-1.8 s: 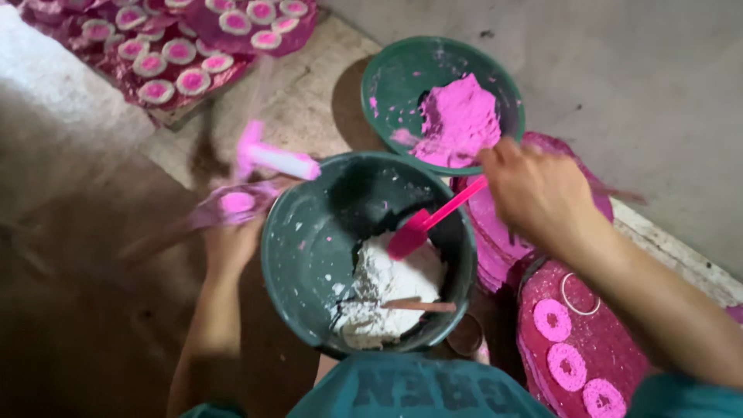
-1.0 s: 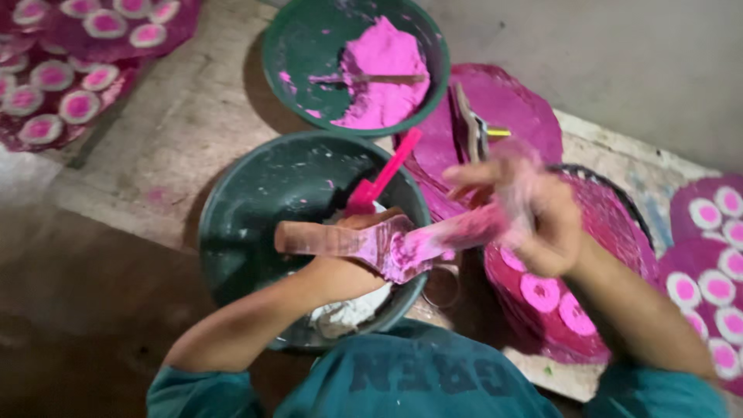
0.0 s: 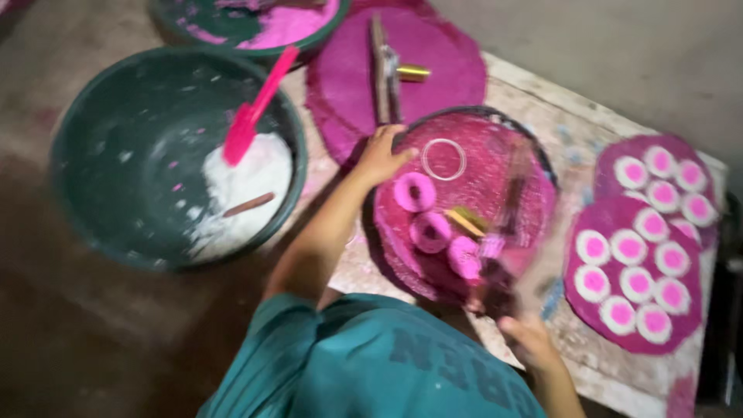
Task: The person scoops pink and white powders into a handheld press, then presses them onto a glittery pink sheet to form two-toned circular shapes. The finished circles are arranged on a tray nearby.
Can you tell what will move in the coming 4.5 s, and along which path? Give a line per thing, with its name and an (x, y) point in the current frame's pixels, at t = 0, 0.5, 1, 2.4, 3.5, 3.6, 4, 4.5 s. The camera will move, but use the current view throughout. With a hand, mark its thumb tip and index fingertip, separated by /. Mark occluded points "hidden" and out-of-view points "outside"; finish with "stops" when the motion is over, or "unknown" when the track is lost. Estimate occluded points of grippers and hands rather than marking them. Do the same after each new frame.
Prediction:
wooden dough press with brass nozzle and white plunger: (502, 258) (528, 248) (515, 229) (445, 163) (548, 212) (550, 209) (488, 180) (441, 134)
thin white ring mold: (443, 159) (443, 159) (408, 193) (414, 184) (417, 170) (423, 154) stops
left hand: (419, 153)/(410, 128) (369, 217)/(356, 190) (391, 211)/(400, 189) (378, 84)/(393, 96) (408, 199)/(423, 144) (414, 184)/(427, 129) (440, 110)/(456, 100) (363, 52)/(385, 76)
right hand: (503, 325)/(486, 284) (512, 305)/(507, 269) (496, 278)/(482, 255) (465, 182)/(464, 202) (582, 239)/(521, 229) (581, 240)/(522, 230) (519, 208)/(488, 235) (465, 148)/(466, 183)

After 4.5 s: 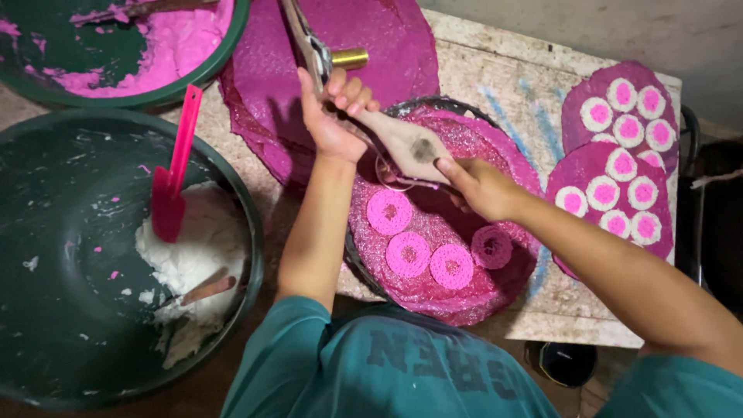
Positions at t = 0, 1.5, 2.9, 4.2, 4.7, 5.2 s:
wooden dough press with brass nozzle and white plunger: (412, 151) (542, 179) (478, 375) outside outside outside
wooden-handled pink dough scoop: (151, 8) (151, 8) (151, 8) (145, 13) (195, 6) (202, 4)
thin white ring mold: (397, 170) (395, 171) (431, 144) stops
left hand: (298, 73)/(332, 96) (406, 199)/(391, 144) (511, 403)/(520, 393) outside outside outside
right hand: (443, 162)/(451, 194) (565, 217)/(520, 223) outside/(578, 353) (58, 2)/outside outside (132, 8)/(144, 11)

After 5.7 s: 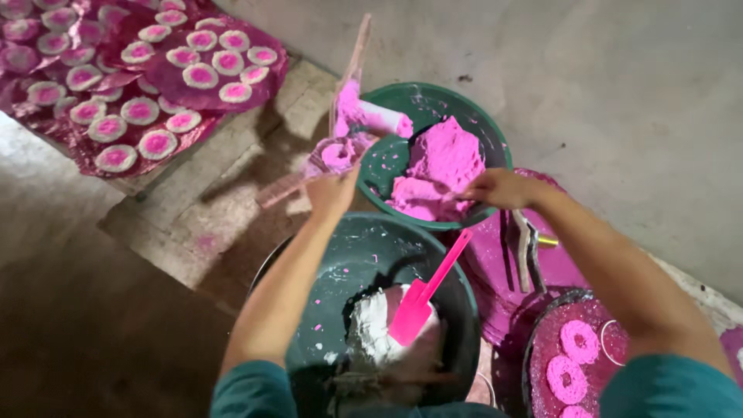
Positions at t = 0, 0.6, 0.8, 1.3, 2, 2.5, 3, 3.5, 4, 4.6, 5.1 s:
wooden dough press with brass nozzle and white plunger: (338, 149) (397, 272) (357, 280) (344, 266) (365, 251) (382, 287) (366, 305) (371, 313) (356, 311) (314, 278) (332, 279)
wooden-handled pink dough scoop: (482, 194) (495, 279) (583, 291) (543, 301) (427, 292) (489, 269) (525, 309) (534, 309) (545, 310) (515, 294) (414, 282)
left hand: (357, 164)/(347, 162) (416, 299)/(417, 271) (382, 290)/(378, 264) (369, 283)/(373, 270) (371, 271)/(356, 237) (383, 311)/(373, 259) (382, 329)/(377, 292) (376, 321)/(368, 269) (368, 315)/(357, 267) (341, 285)/(343, 271) (353, 279)/(339, 243)
right hand: (468, 197)/(463, 198) (439, 310)/(436, 297) (541, 333)/(508, 306) (510, 339)/(488, 309) (430, 313)/(424, 284) (448, 321)/(438, 306) (473, 364)/(472, 348) (481, 366)/(478, 355) (507, 367)/(485, 339) (476, 340)/(459, 312) (433, 325)/(417, 293)

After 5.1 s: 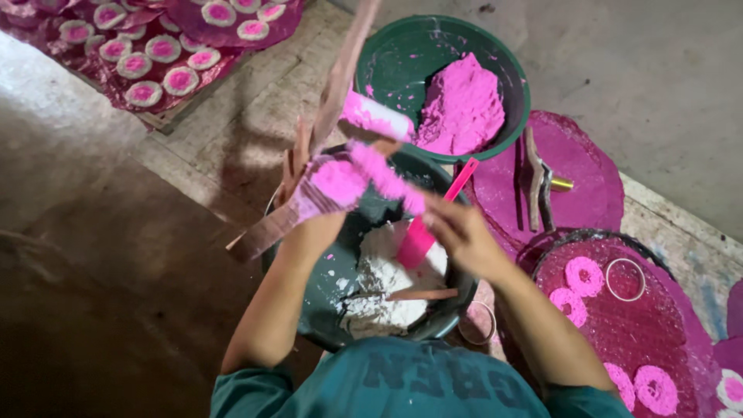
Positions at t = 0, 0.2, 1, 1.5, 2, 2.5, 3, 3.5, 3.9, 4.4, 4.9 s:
wooden dough press with brass nozzle and white plunger: (331, 176) (352, 170) (285, 219) (356, 244) (487, 284) outside outside outside outside outside (725, 391)
wooden-handled pink dough scoop: (418, 206) (397, 214) (485, 107) stops
thin white ring mold: (625, 279) (625, 279) (625, 279) (625, 279) (625, 279) (625, 279) (625, 279) (625, 279) (625, 279) (625, 279) (600, 304)
round black tray lined with glittery pink sheet: (621, 325) (621, 325) (621, 325) (621, 325) (621, 325) (621, 325) (621, 325) (657, 329) (639, 323) (654, 323) (658, 314)
left hand: (351, 179)/(337, 141) (355, 166)/(304, 123) (318, 247)/(313, 228) (385, 246)/(371, 226) (500, 314)/(499, 292) outside outside (601, 234)/(586, 223) (538, 311)/(528, 289) (573, 298)/(541, 259) (612, 326)/(623, 303)
right hand: (423, 219)/(408, 187) (399, 218)/(390, 188) (435, 275)/(433, 270) (483, 259)/(471, 255) (697, 372)/outside outside outside outside outside outside outside/(692, 399)

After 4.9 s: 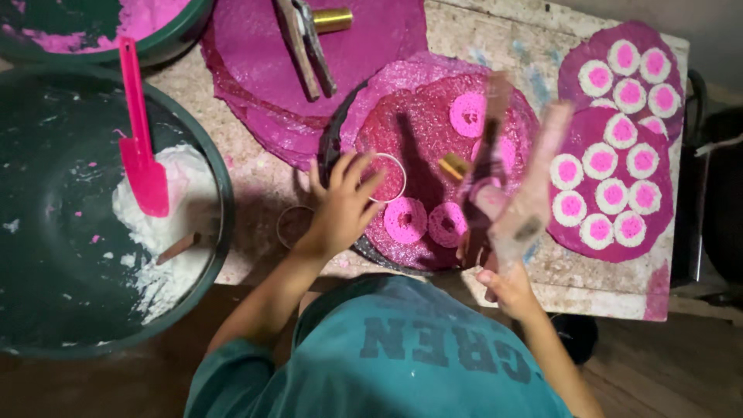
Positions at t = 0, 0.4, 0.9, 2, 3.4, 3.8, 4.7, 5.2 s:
wooden dough press with brass nozzle and white plunger: (502, 212) (441, 209) (442, 153) (408, 158) (577, 189) (604, 226) (458, 157) (461, 145)
thin white ring mold: (382, 178) (373, 173) (373, 173) (373, 173) (391, 178) (438, 170) (435, 176) (435, 176)
left hand: (381, 203)/(384, 173) (346, 144)/(384, 114) (327, 113)/(356, 50) (318, 97)/(327, 102) (384, 209)/(395, 140) (427, 199)/(447, 134) (369, 80)/(392, 97) (387, 74)/(397, 86)
right hand: (478, 267)/(485, 229) (496, 220)/(457, 245) (503, 160)/(472, 198) (450, 166)/(442, 211) (625, 232)/(542, 211) (639, 274)/(565, 239) (494, 177)/(488, 211) (488, 164)/(492, 186)

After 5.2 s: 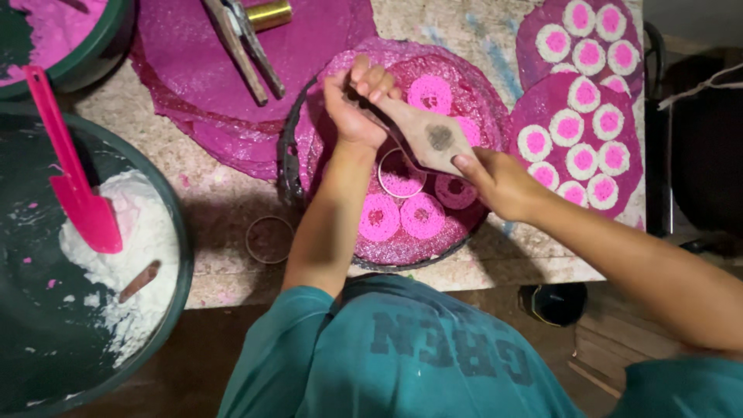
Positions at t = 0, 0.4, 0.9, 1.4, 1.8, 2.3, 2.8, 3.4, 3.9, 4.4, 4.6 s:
wooden dough press with brass nozzle and white plunger: (430, 139) (433, 157) (554, 170) (581, 198) (563, 209) (539, 197) (516, 197) (391, 134) (396, 126) (413, 125) (449, 105)
thin white ring mold: (402, 174) (402, 174) (409, 175) (410, 148) (357, 139) (364, 171) (384, 160) (377, 157) stops
round black tray lined with glittery pink sheet: (395, 154) (395, 154) (395, 154) (395, 154) (406, 182) (417, 172) (408, 171) (402, 164) stops
left hand: (343, 72)/(355, 83) (355, 95)/(365, 105) (407, 205)/(415, 138) (414, 184)/(404, 104) (299, 161)/(303, 130) (373, 200)/(352, 139) (391, 191)/(368, 126) (286, 61)/(308, 86) (305, 63)/(317, 86) (319, 67)/(333, 85) (332, 67)/(363, 62)
right hand: (460, 157)/(467, 177) (468, 172)/(473, 205) (594, 203)/(534, 211) (614, 237)/(544, 232) (591, 249)/(529, 242) (570, 234)/(511, 230) (547, 236)/(495, 232) (430, 144)/(434, 156) (429, 138)/(443, 149) (447, 132)/(455, 149) (494, 121)/(493, 139)

